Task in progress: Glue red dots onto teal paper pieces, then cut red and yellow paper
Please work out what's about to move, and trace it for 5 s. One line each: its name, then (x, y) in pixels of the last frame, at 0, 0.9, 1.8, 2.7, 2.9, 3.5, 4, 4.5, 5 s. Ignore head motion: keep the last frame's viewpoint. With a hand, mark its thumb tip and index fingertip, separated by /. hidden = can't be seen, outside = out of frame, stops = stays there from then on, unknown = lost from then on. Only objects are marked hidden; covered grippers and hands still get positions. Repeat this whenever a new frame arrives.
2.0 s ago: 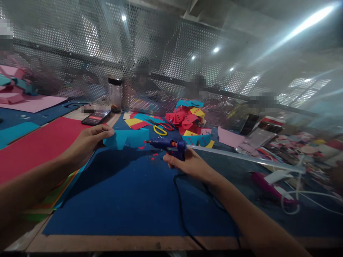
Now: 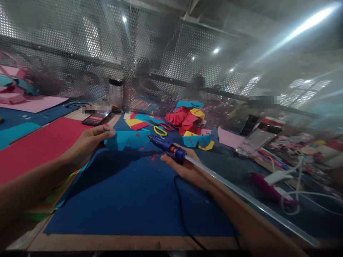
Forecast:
blue hot glue gun with long glue stick: (170, 148) (165, 153) (163, 154) (162, 154) (162, 154) (162, 154) (162, 154) (173, 148) (173, 154)
right hand: (161, 157)/(169, 160) (158, 162)/(169, 165) (156, 164)/(166, 166) (157, 163)/(167, 167) (157, 163)/(168, 167) (157, 164)/(168, 167) (157, 163)/(168, 167) (162, 156)/(166, 158) (169, 165)/(174, 167)

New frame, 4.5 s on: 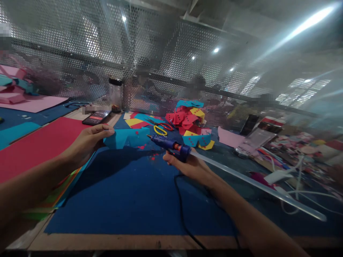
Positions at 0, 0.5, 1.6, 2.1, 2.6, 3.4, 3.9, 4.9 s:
teal paper glasses cutout: (126, 138) (125, 135) (126, 137) (128, 140) stops
blue hot glue gun with long glue stick: (173, 147) (173, 154) (171, 154) (172, 154) (166, 160) (163, 163) stops
small red paper dot: (137, 133) (135, 131) (136, 132) (139, 137) stops
small red paper dot: hidden hidden (153, 155) (149, 144) (143, 145) (144, 146) (144, 147) (142, 144)
left hand: (117, 130)/(114, 133) (115, 130)/(113, 131) (116, 130)/(114, 131) (120, 132)/(115, 136) (120, 135)/(117, 136) (121, 136)/(118, 138) (122, 136)/(118, 138) (119, 134)/(116, 136)
right hand: (162, 155)/(166, 158) (169, 165)/(174, 167) (169, 165)/(174, 167) (166, 164)/(178, 166) (160, 168)/(169, 168) (168, 169)/(165, 166) stops

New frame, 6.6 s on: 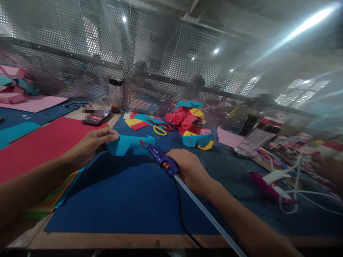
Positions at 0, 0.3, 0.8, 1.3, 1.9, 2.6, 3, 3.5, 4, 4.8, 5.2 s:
teal paper glasses cutout: (131, 143) (130, 142) (128, 141) (129, 141) (129, 141) (129, 141) (129, 141) (129, 140) (126, 137) stops
blue hot glue gun with long glue stick: (164, 161) (166, 160) (162, 163) (162, 164) (161, 164) (161, 165) (161, 165) (166, 159) (178, 145) (173, 153) (173, 152)
small red paper dot: (141, 141) (140, 140) (139, 138) (140, 138) (140, 138) (140, 138) (140, 138) (139, 137) (136, 133) stops
small red paper dot: (143, 146) (142, 144) (141, 142) (142, 143) (142, 143) (142, 143) (142, 143) (142, 142) (139, 137) (138, 134) (137, 134)
left hand: (120, 136)/(118, 137) (118, 134)/(117, 136) (118, 133)/(115, 136) (119, 133)/(115, 136) (118, 134)/(116, 136) (118, 134)/(116, 136) (119, 134)/(116, 136) (118, 133)/(115, 136) (116, 131)/(113, 133) stops
right hand: (167, 166)/(164, 163) (167, 166)/(164, 161) (165, 167)/(164, 167) (166, 169)/(165, 168) (167, 169)/(167, 169) (168, 170)/(167, 169) (168, 170)/(167, 169) (160, 167)/(165, 164) (170, 154)/(172, 156) (169, 161)/(171, 161) (169, 161)/(171, 161)

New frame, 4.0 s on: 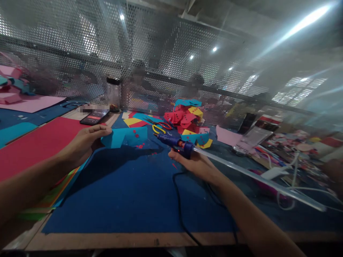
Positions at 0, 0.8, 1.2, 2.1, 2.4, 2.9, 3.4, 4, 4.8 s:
blue hot glue gun with long glue stick: (177, 144) (172, 151) (172, 151) (173, 148) (171, 151) (170, 151) stops
small red paper dot: (135, 132) (133, 130) (133, 130) (136, 133) (139, 136) (139, 137) (140, 137) (140, 137) (138, 134)
small red paper dot: (137, 136) (136, 134) (136, 134) (139, 137) (141, 140) (142, 141) (142, 142) (142, 142) (141, 139)
right hand: (169, 153)/(171, 155) (168, 160)/(170, 160) (168, 160)/(170, 160) (166, 160)/(169, 162) (164, 162)/(164, 162) (162, 162)/(163, 162) unknown

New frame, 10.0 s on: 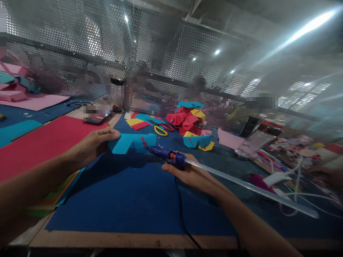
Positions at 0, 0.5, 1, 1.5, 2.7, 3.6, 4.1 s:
teal paper glasses cutout: (132, 141) (131, 139) (131, 140) (131, 140) (150, 146) (136, 140) (134, 170)
blue hot glue gun with long glue stick: (168, 156) (171, 155) (169, 154) (174, 153) (188, 139) (188, 137) (180, 138)
small red paper dot: (143, 138) (141, 136) (141, 136) (142, 137) (159, 142) (146, 132) (146, 166)
small red paper dot: (145, 143) (143, 140) (144, 141) (144, 141) (163, 147) (149, 135) (149, 173)
small red paper dot: (146, 148) (146, 144) (146, 145) (146, 145) (166, 151) (152, 138) (151, 178)
left hand: (121, 135)/(118, 137) (120, 133)/(118, 136) (121, 133)/(118, 137) (121, 134)/(118, 137) (140, 141)/(138, 142) (132, 136)/(126, 139) (129, 158)/(124, 161)
right hand: (162, 165)/(170, 168) (163, 164)/(170, 167) (163, 163)/(170, 166) (165, 163)/(168, 164) (173, 147)/(177, 149) (175, 145)/(177, 148) (171, 148)/(173, 150)

